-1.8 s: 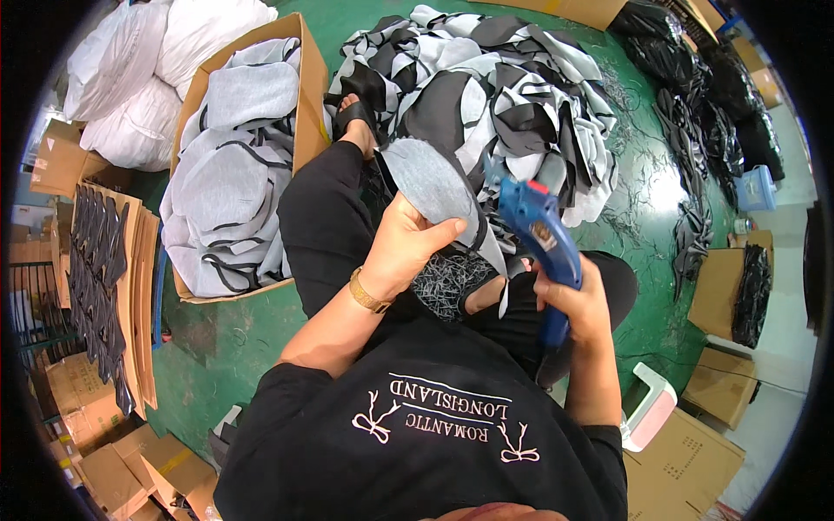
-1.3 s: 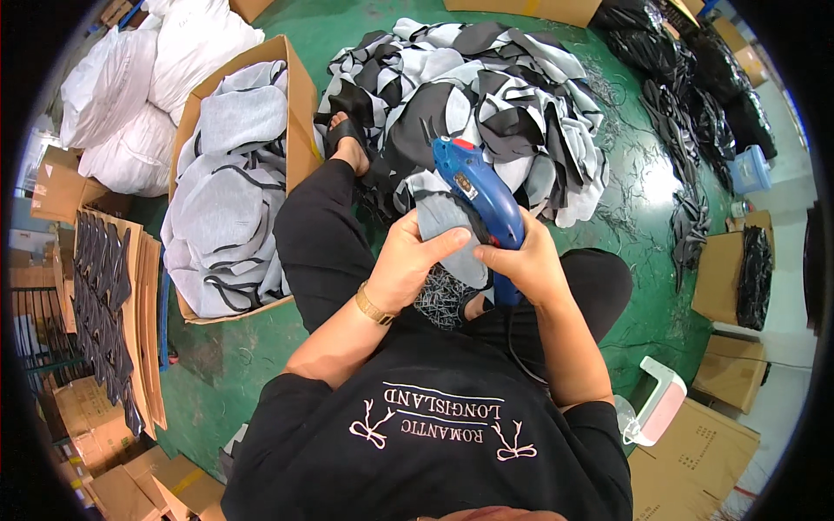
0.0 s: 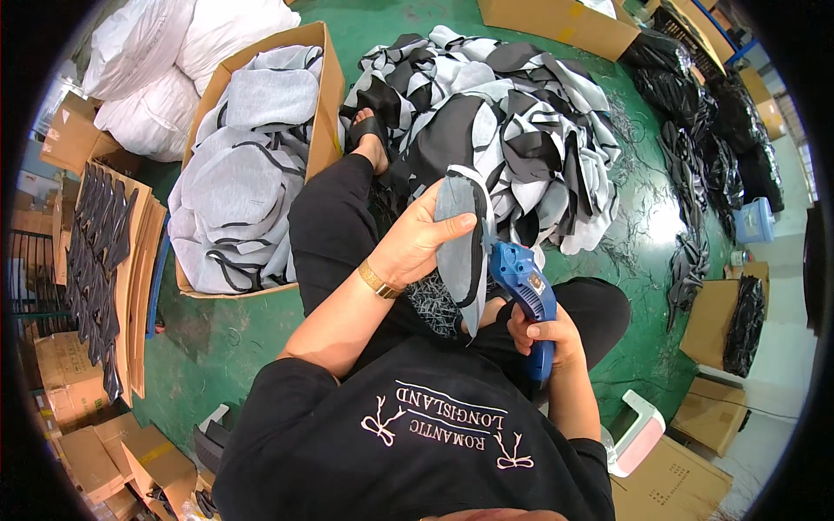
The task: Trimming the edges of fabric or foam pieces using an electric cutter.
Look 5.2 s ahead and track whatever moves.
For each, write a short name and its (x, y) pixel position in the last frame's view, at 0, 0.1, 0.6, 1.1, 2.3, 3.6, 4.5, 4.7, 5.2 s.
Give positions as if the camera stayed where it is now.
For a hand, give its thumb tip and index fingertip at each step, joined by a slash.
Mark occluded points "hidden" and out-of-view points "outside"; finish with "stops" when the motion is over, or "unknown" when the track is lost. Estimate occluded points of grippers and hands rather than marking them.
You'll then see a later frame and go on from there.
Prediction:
blue electric fabric cutter: (532, 289) (535, 295) (532, 294) (539, 269) (536, 310) (533, 287) (540, 294) (537, 291) (547, 229)
gray fabric piece with black trim: (463, 242) (462, 240) (464, 247) (468, 249) (467, 250) (456, 235) (445, 259) (446, 262) (475, 260)
left hand: (476, 218)/(479, 189) (475, 216)/(478, 187) (480, 226)/(483, 194) (480, 235)/(488, 204) (481, 234)/(494, 208) (463, 214)/(463, 204) (452, 261)/(448, 254) (455, 270)/(454, 261) (449, 282)/(464, 272)
right hand: (535, 334)/(521, 320) (537, 338)/(523, 323) (532, 339)/(522, 323) (541, 312)/(527, 300) (536, 350)/(528, 330) (526, 327)/(526, 307) (539, 335)/(531, 314) (536, 331)/(527, 310) (533, 265)/(534, 241)

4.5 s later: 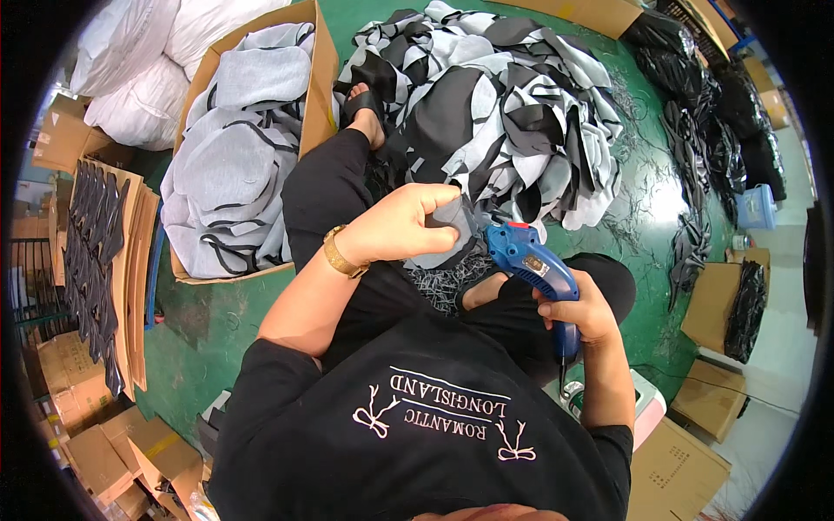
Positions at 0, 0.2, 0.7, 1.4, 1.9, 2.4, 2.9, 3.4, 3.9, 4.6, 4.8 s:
blue electric fabric cutter: (545, 270) (541, 266) (552, 201) (526, 198) (545, 249) (532, 263) (535, 260) (536, 250) (510, 186) (535, 282) (534, 280)
gray fabric piece with black trim: (446, 232) (447, 235) (477, 233) (490, 261) (451, 192) (441, 184) (435, 182) (436, 189) (463, 197) stops
left hand: (453, 234)/(448, 227) (456, 244)/(455, 234) (450, 256)/(466, 246) (498, 236)/(511, 232) (462, 195)/(462, 181) (462, 194)/(462, 174) (458, 200)/(460, 186) (457, 216)/(462, 204) (481, 232)/(489, 206) (469, 207)/(479, 181) (472, 211)/(481, 183)
right hand: (545, 312)/(535, 290) (541, 308)/(531, 286) (538, 238)/(538, 215) (521, 242)/(523, 217) (534, 291)/(535, 266) (524, 309)/(523, 285) (528, 305)/(524, 284) (532, 295)/(528, 272) (493, 236)/(507, 210) (540, 325)/(529, 309) (538, 324)/(528, 308)

